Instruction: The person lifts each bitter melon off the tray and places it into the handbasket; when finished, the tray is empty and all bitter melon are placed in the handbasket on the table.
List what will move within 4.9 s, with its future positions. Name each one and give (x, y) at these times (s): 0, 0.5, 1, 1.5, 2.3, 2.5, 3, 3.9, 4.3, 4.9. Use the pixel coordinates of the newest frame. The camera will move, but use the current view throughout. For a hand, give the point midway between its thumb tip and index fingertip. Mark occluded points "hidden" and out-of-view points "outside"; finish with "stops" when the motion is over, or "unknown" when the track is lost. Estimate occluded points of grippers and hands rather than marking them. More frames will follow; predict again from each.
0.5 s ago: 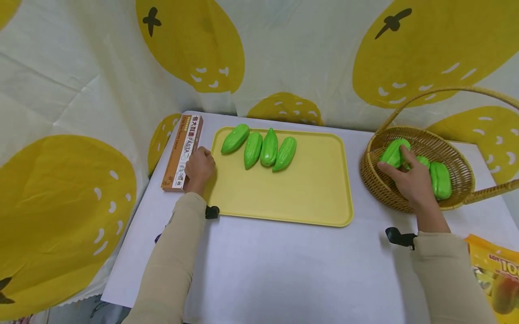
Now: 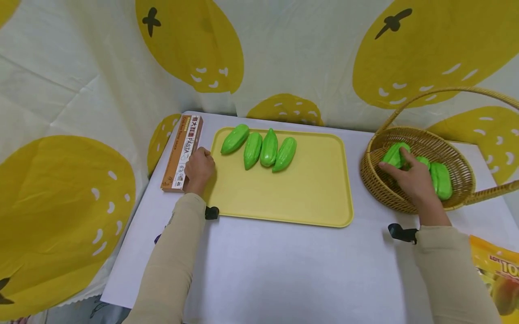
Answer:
right hand: (400, 153) (401, 155) (400, 157) (400, 158) (404, 162) (410, 158) (407, 147) (379, 141) (359, 144) (327, 147)

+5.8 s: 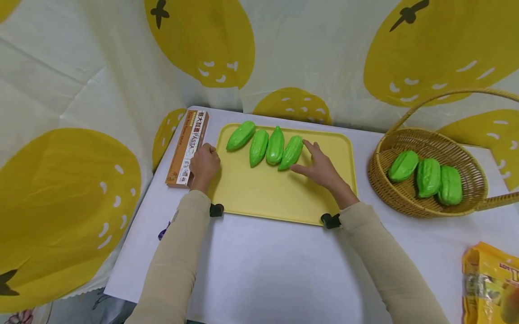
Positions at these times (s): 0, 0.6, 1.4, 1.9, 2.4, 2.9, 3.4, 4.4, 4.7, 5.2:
green bitter melon: (291, 153) (291, 152) (291, 152) (293, 153) (296, 153) (302, 154) (307, 155) (316, 157) (327, 156) (348, 154)
right hand: (302, 152) (294, 151) (291, 153) unknown

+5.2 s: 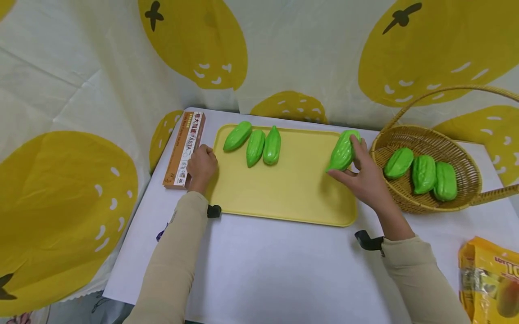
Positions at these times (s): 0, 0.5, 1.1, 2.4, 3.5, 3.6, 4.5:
green bitter melon: (343, 151) (362, 149) (387, 149) (397, 150) (393, 152) (393, 152) (384, 155)
right hand: (347, 152) (367, 151) (394, 150) (404, 148) (397, 151) stops

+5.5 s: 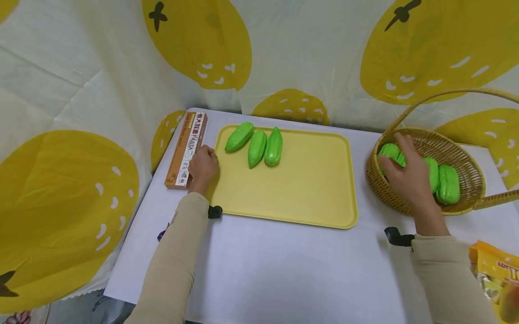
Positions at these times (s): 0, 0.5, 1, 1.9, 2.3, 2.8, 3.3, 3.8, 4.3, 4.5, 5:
green bitter melon: (273, 148) (273, 148) (273, 148) (273, 148) (273, 148) (273, 148) (273, 147) (274, 147) (279, 148) (285, 147) (306, 145)
right hand: (397, 143) (377, 147) (351, 158) (307, 150) (293, 147) (282, 145) (276, 146) (274, 147) (281, 149) (288, 149) (311, 148)

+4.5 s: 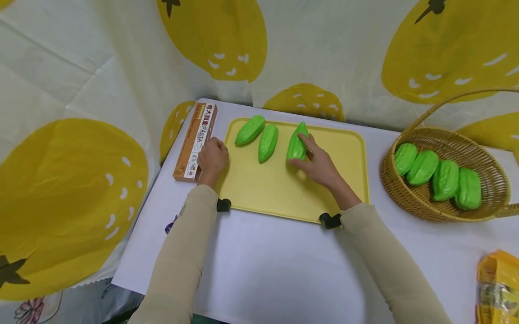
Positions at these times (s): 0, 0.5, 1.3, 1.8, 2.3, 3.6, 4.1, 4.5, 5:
green bitter melon: (298, 144) (320, 142) (376, 145) (400, 151) (425, 161) (467, 176) (470, 177) (473, 180) (474, 183)
right hand: (301, 146) (325, 146) (380, 149) (408, 152) (433, 161) (482, 174) (485, 175) (482, 175) (481, 163)

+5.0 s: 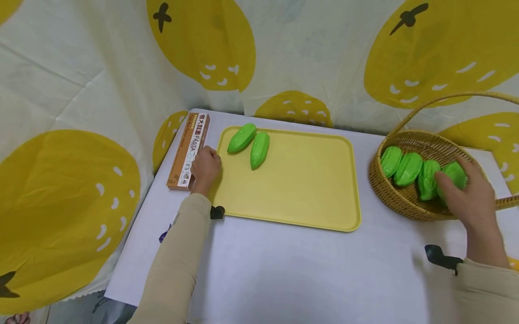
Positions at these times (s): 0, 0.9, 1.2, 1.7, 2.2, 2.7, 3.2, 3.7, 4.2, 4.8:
right hand: (459, 162) (337, 157) (322, 157) (305, 153) (288, 154) (273, 155) (265, 150) unknown

